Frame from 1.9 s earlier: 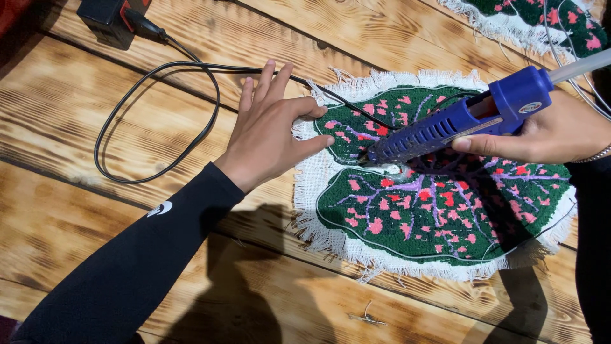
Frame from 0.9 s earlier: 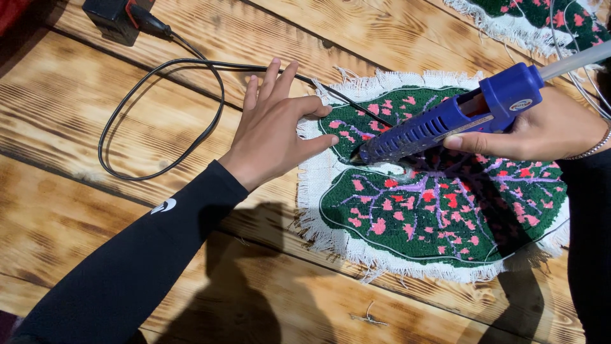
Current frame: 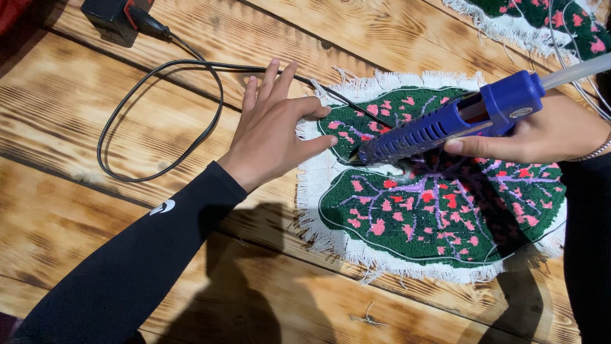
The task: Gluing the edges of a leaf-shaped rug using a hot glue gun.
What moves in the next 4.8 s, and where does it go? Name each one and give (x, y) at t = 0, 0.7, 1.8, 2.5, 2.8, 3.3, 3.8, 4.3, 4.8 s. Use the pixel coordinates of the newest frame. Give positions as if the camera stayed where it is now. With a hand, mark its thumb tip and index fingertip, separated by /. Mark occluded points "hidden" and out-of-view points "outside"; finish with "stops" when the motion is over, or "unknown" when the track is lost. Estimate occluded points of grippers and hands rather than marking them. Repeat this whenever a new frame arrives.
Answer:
blue hot glue gun: (459, 119) (459, 119) (469, 121) (473, 122) (470, 123) (464, 122) (459, 121) (454, 121) (456, 116)
right hand: (457, 155)/(460, 136) (458, 157)/(463, 137) (463, 159)/(468, 139) (469, 163)/(474, 145) (468, 163)/(475, 144) (460, 164)/(471, 147) (458, 162)/(464, 143) (449, 160)/(459, 143) (448, 156)/(473, 143)

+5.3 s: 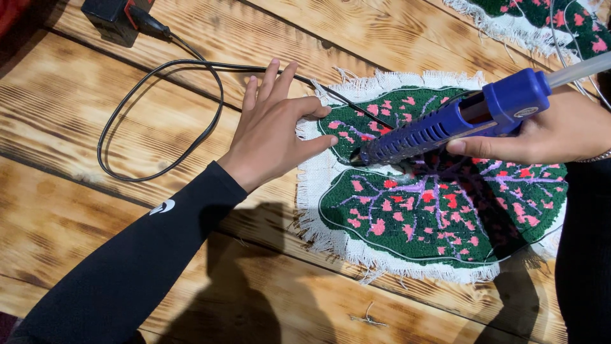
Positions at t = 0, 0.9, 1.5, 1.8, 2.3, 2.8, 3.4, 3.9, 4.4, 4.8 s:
blue hot glue gun: (463, 118) (474, 116) (473, 115) (465, 114) (468, 109) (455, 107) (449, 101) (446, 101) (448, 100) (464, 102)
left hand: (332, 144)/(322, 119) (331, 144)/(320, 120) (332, 145)/(321, 120) (334, 145)/(322, 120) (332, 144)/(322, 121) (334, 144)/(323, 119) (335, 143)/(324, 119) (335, 144)/(325, 119) (334, 142)/(323, 118) (333, 132)/(326, 121)
right hand: (459, 158)/(467, 139) (470, 155)/(471, 139) (469, 157)/(474, 138) (462, 156)/(470, 137) (468, 151)/(478, 128) (454, 149)/(467, 127) (454, 142)/(456, 120) (451, 141)/(462, 118) (447, 142)/(464, 118) (459, 145)/(465, 125)

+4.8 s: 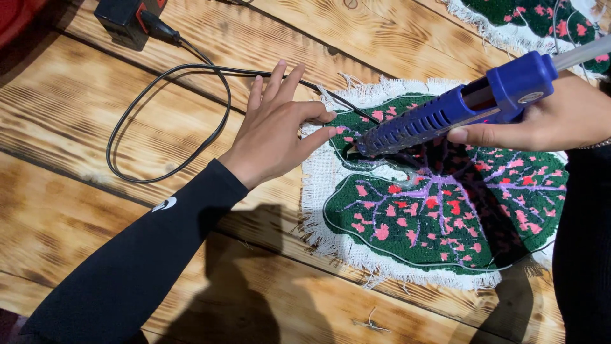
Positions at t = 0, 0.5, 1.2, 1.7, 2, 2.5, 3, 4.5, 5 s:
blue hot glue gun: (464, 107) (459, 119) (451, 109) (447, 111) (446, 111) (447, 113) (451, 113) (451, 116) (455, 118)
right hand: (459, 149)/(464, 130) (455, 161)/(460, 141) (448, 148)/(453, 128) (440, 150)/(455, 131) (445, 151)/(454, 131) (441, 153)/(455, 133) (446, 154)/(458, 139) (452, 157)/(451, 141) (448, 159)/(466, 137)

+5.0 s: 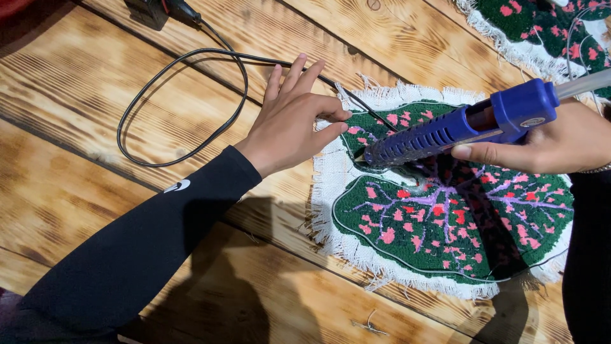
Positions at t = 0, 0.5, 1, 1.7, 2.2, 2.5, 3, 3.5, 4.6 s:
blue hot glue gun: (470, 124) (470, 122) (473, 123) (466, 119) (473, 122) (474, 127) (503, 123) (478, 106) (437, 103)
right hand: (460, 164)/(479, 143) (474, 170)/(460, 149) (468, 164)/(474, 141) (474, 166)/(455, 139) (465, 164)/(472, 142) (468, 167)/(477, 146) (491, 159)/(488, 144) (467, 128)/(472, 121) (440, 112)/(470, 101)

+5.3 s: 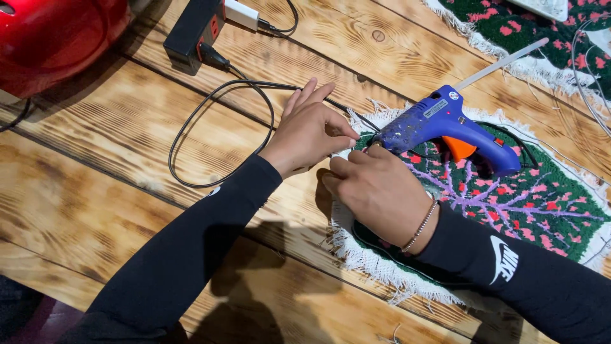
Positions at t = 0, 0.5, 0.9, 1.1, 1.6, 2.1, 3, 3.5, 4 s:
right hand: (344, 192)/(337, 185) (376, 186)/(362, 172) (387, 188)/(381, 171) (377, 194)/(370, 175) (349, 203)/(345, 184) (368, 194)/(362, 180) (403, 195)/(376, 173) (401, 194)/(371, 170) (405, 198)/(375, 173)

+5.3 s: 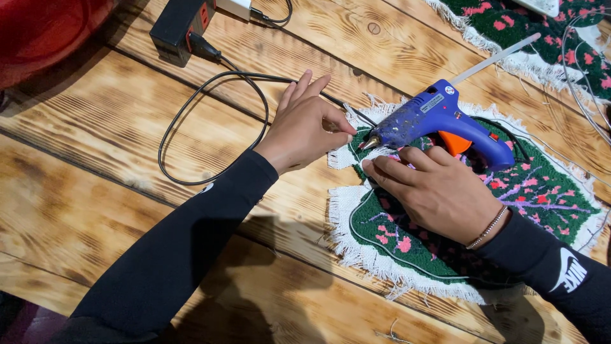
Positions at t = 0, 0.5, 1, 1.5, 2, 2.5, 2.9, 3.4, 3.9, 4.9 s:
right hand: (402, 200)/(363, 161) (405, 197)/(366, 160) (417, 195)/(367, 162) (414, 191)/(368, 164) (411, 193)/(367, 162) (412, 194)/(368, 159) (413, 195)/(374, 161) (383, 170)/(409, 172) (376, 173)/(405, 176) (373, 165)/(403, 175)

